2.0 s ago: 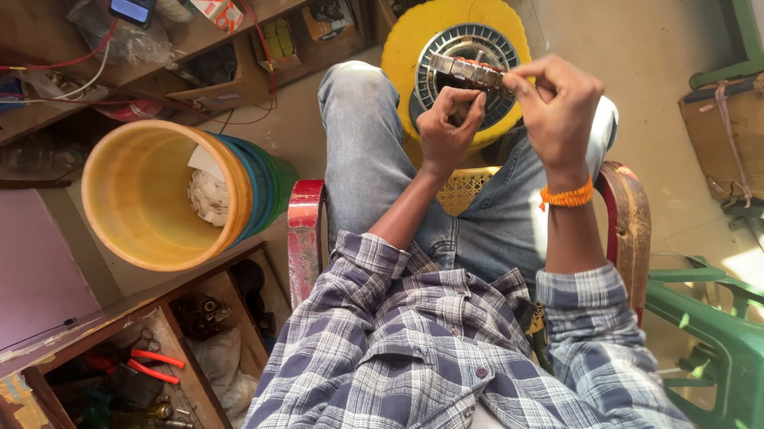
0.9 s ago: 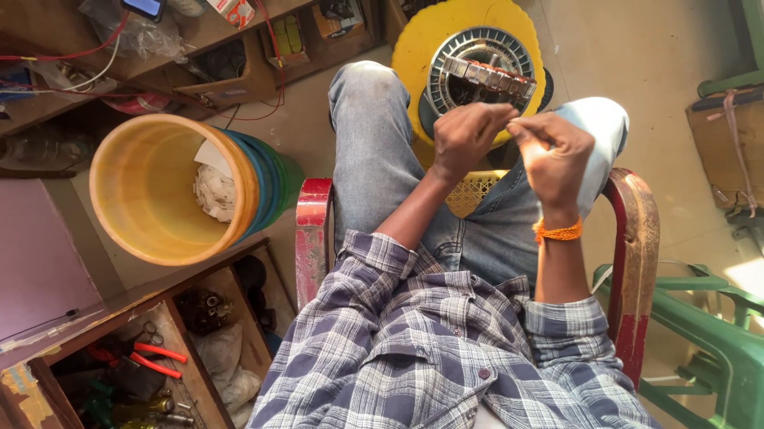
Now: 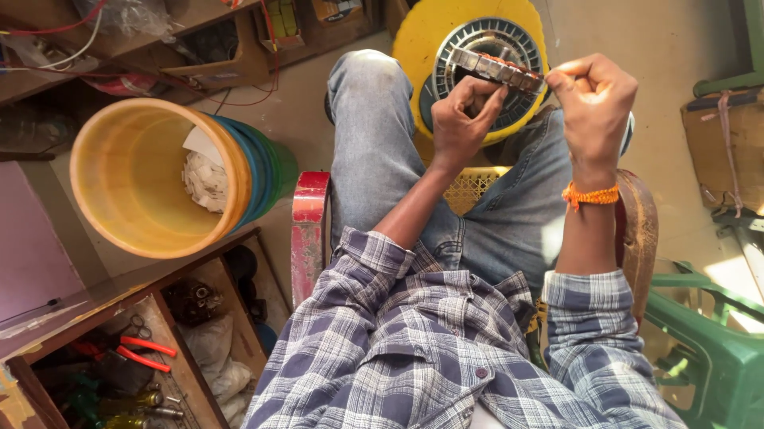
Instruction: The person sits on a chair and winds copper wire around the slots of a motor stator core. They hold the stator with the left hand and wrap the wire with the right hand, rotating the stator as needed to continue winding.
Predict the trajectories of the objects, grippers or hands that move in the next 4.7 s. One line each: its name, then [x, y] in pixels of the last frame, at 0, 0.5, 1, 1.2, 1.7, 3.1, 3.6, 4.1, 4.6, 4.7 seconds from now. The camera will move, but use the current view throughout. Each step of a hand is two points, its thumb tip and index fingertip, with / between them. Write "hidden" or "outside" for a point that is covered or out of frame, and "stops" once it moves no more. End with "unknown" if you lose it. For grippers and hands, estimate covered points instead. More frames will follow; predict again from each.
thin copper wire: [544, 79] [503, 114] [519, 79] [506, 54] [528, 98] [521, 104] [521, 109] [523, 50] [512, 110] [512, 115]
right hand: [547, 74]/[554, 76] [507, 119]/[512, 120] [525, 81]/[532, 80] [519, 49]/[522, 49] [534, 98]/[540, 102] [526, 106]/[532, 108] [528, 108]/[533, 108] [530, 43]/[536, 46] [516, 113]/[523, 116] [514, 117]/[520, 120]

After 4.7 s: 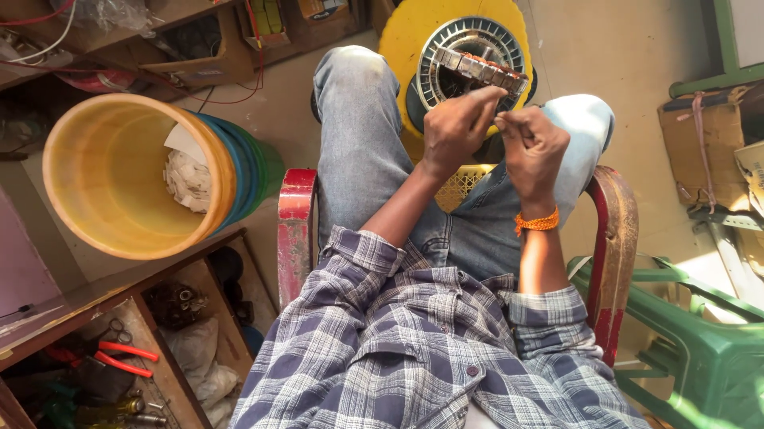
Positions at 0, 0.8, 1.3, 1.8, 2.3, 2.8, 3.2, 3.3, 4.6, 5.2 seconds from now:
thin copper wire: [497, 114] [500, 50] [510, 108] [509, 118] [506, 47] [501, 110] [515, 108] [517, 85] [509, 105] [519, 58]
left hand: [496, 101]/[495, 90] [490, 91]/[484, 95] [496, 95]/[490, 93] [492, 99]/[487, 93] [487, 86]/[481, 89] [494, 95]/[489, 89] [491, 98]/[486, 91] [486, 94]/[481, 90] [492, 97]/[486, 88] [483, 84]/[479, 85]
right hand: [499, 117]/[505, 119] [510, 45]/[516, 47] [512, 110]/[522, 113] [512, 121]/[520, 117] [515, 44]/[519, 42] [508, 114]/[511, 114] [518, 108]/[526, 107] [522, 86]/[529, 86] [514, 106]/[520, 106] [528, 53]/[530, 55]

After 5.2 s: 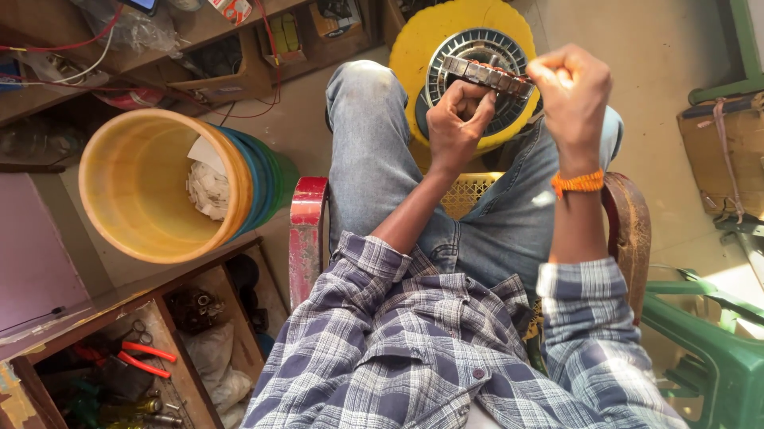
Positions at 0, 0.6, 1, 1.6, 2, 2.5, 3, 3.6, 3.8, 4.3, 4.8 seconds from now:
thin copper wire: [526, 70] [496, 120] [487, 61] [497, 119] [501, 120] [509, 58] [508, 49] [511, 113] [502, 120] [496, 139] [503, 61]
left hand: [491, 96]/[487, 97] [495, 111]/[494, 101] [482, 98]/[479, 99] [488, 105]/[484, 102] [494, 113]/[492, 105] [486, 98]/[482, 100] [488, 102]/[483, 106] [495, 103]/[489, 104] [494, 101]/[488, 101] [510, 122]/[505, 114] [497, 90]/[494, 92]
right hand: [535, 65]/[537, 67] [501, 123]/[505, 121] [501, 55]/[504, 53] [505, 119]/[507, 119] [506, 121]/[512, 121] [516, 51]/[520, 51] [520, 42]/[526, 46] [516, 113]/[523, 116] [505, 122]/[511, 124] [500, 141]/[505, 139] [514, 54]/[515, 54]

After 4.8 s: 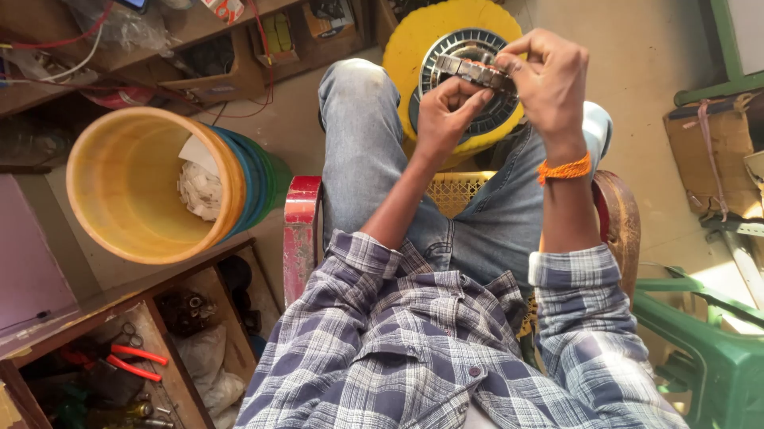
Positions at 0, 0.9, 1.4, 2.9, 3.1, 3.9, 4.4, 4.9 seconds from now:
thin copper wire: [494, 62] [531, 74] [493, 120] [491, 124] [490, 125] [518, 89] [499, 128] [510, 87]
left hand: [489, 90]/[486, 92] [490, 100]/[488, 101] [491, 117]/[491, 101] [494, 114]/[495, 101] [491, 107]/[485, 100] [490, 96]/[486, 97] [497, 117]/[500, 102] [486, 101]/[482, 94]
right hand: [505, 54]/[506, 55] [537, 72]/[538, 73] [496, 120]/[496, 119] [493, 126]/[496, 129] [493, 128]/[500, 127] [523, 87]/[530, 91] [498, 128]/[506, 129] [517, 89]/[523, 86]

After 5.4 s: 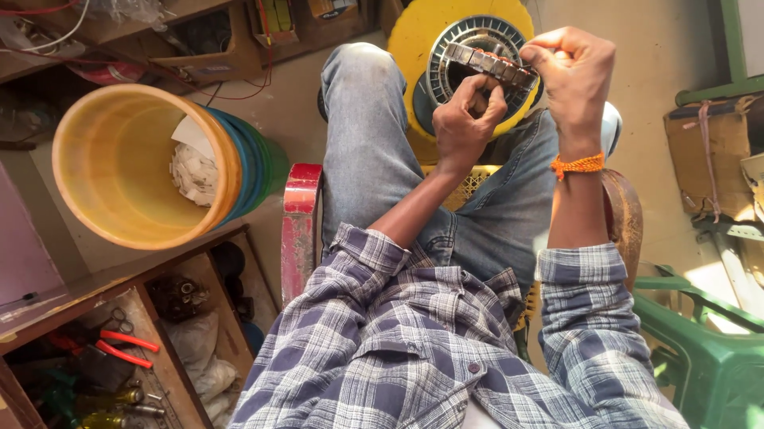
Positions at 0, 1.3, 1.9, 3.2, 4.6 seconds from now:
thin copper wire: [521, 55] [509, 43] [503, 104] [514, 97] [521, 102]
right hand: [525, 50]/[531, 49] [520, 39]/[522, 35] [509, 105]/[512, 104] [518, 98]/[523, 101] [527, 101]/[532, 105]

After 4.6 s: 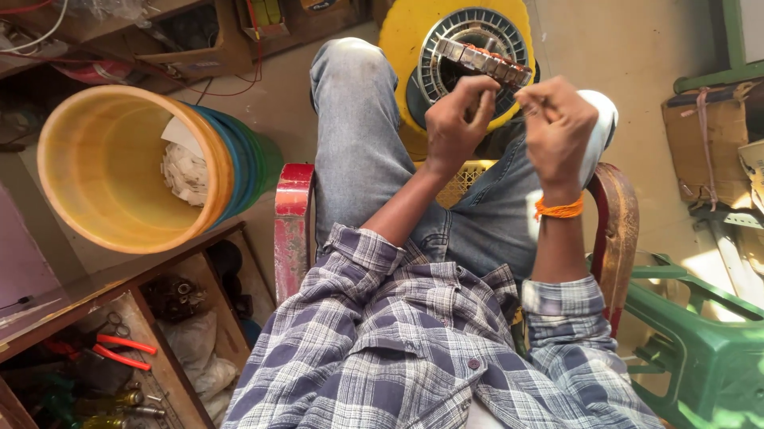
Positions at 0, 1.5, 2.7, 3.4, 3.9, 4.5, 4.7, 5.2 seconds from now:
thin copper wire: [514, 94] [503, 24] [518, 94] [504, 119] [491, 38] [503, 107] [507, 111] [511, 49]
left hand: [495, 90]/[493, 80] [487, 88]/[483, 85] [486, 89]/[483, 89] [493, 99]/[489, 90] [473, 79]/[469, 79] [497, 104]/[501, 89] [491, 96]/[488, 87] [477, 82]/[475, 84]
right hand: [521, 93]/[526, 97] [505, 19]/[516, 19] [523, 95]/[527, 98] [510, 121]/[512, 114] [501, 29]/[502, 29] [500, 110]/[505, 110] [513, 112]/[518, 112] [517, 47]/[520, 44]

